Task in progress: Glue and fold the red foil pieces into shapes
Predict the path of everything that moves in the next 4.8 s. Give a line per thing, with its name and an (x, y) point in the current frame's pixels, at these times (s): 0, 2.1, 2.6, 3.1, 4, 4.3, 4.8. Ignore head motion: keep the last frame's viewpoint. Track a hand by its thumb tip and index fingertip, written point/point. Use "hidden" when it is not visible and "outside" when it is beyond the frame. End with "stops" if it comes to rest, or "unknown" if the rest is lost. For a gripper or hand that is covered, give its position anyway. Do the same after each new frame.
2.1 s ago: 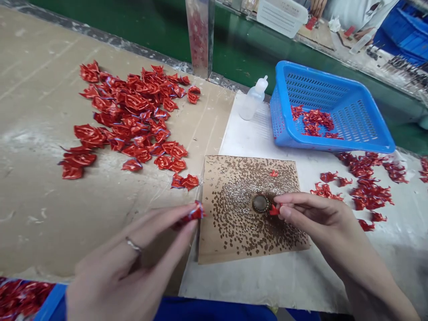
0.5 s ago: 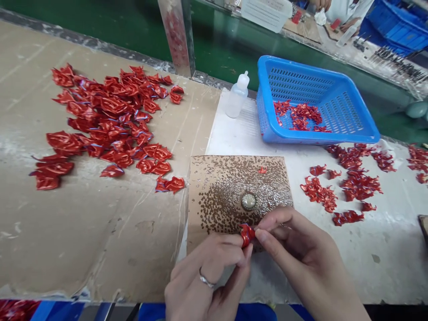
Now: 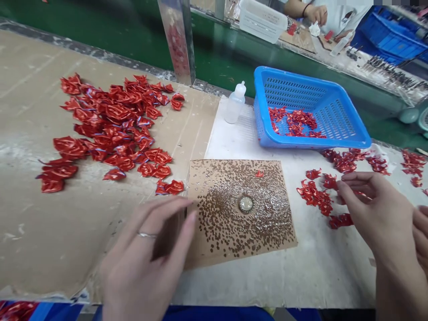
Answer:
red foil piece with blue stripe: (330, 182) hidden (320, 184) stops
red foil piece with blue stripe: (163, 187) hidden (144, 230) (146, 229) (150, 227) (181, 230) (234, 236)
small red foil piece: hidden hidden (302, 207) (286, 206) (254, 209) (264, 219) (249, 236)
right hand: (334, 179)/(340, 182) (301, 199)/(295, 188) (305, 213)/(299, 208) (289, 207)/(282, 204) (256, 203)/(266, 207) (264, 210)/(275, 214) (258, 235)/(268, 239)

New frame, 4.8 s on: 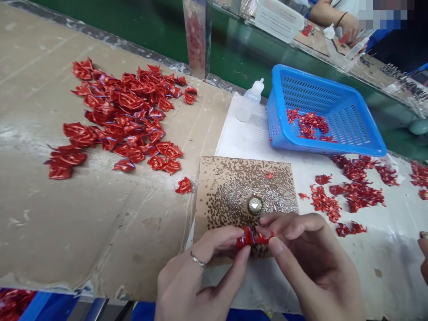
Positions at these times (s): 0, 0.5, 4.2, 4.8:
small red foil piece: (303, 195) (303, 195) (307, 215) (260, 207)
left hand: (236, 245)/(244, 236) (253, 259)/(235, 247) unknown
right hand: (271, 237)/(285, 243) (264, 236)/(271, 240) (305, 217)/(299, 213) (263, 205)/(264, 207)

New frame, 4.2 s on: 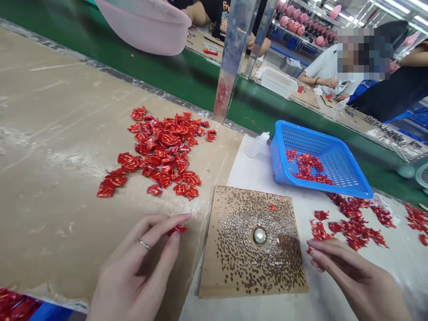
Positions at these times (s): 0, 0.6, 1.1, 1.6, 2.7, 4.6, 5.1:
red foil piece with blue stripe: hidden hidden (210, 239) (258, 260) (268, 260) hidden hidden
small red foil piece: (310, 251) (266, 238) (281, 244) (273, 264) (271, 264) hidden hidden
red foil piece with blue stripe: hidden (193, 193) (193, 193) (193, 193) (193, 193) (187, 225) (186, 224)
right hand: (308, 252)/(303, 247) (269, 236)/(270, 238) (282, 234)/(293, 246) (281, 259)/(294, 272) (279, 258)/(287, 272) (314, 225)/(307, 223) (311, 233)/(306, 229)

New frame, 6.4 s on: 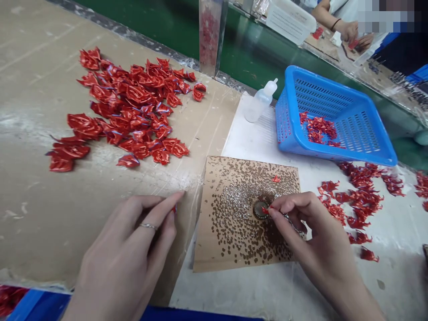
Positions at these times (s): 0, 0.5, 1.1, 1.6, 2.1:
red foil piece with blue stripe: (174, 210) (200, 220) (240, 235) (247, 237) (266, 244)
small red foil piece: (265, 210) (287, 224) (304, 230) (304, 234) (275, 250)
right hand: (276, 210)/(281, 216) (289, 213)/(304, 224) (311, 234)/(324, 242) (311, 241)/(325, 254) (342, 221)/(344, 210)

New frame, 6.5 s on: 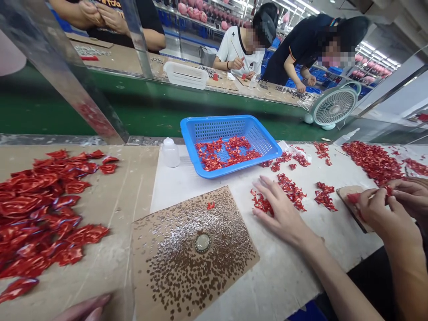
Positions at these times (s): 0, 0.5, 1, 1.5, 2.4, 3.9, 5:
red foil piece with blue stripe: hidden hidden hidden (59, 306) (80, 320) (114, 316) (180, 286)
small red foil piece: hidden hidden hidden hidden (231, 236) (213, 258) (186, 286)
right hand: (255, 206)/(252, 185) (270, 225)/(260, 218) (256, 215)/(252, 218) (261, 220)/(257, 212) (230, 238)/(233, 233) (212, 255)/(210, 248) (196, 287)/(180, 291)

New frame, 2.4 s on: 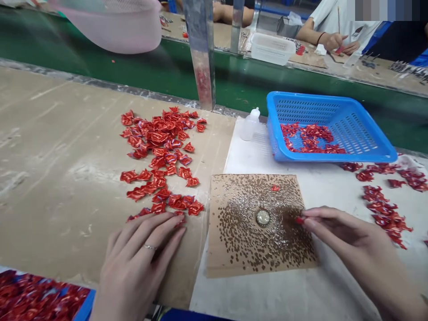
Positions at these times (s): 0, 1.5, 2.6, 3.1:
red foil piece with blue stripe: (181, 218) (200, 228) (251, 235) (329, 192)
small red foil piece: (300, 219) (285, 229) (256, 238) hidden
left hand: (176, 232)/(181, 220) (195, 236)/(195, 218) (242, 250)/(254, 241) (195, 215)/(195, 204)
right hand: (302, 221)/(301, 218) (283, 227)/(283, 219) (262, 244)/(253, 239) (336, 187)/(337, 185)

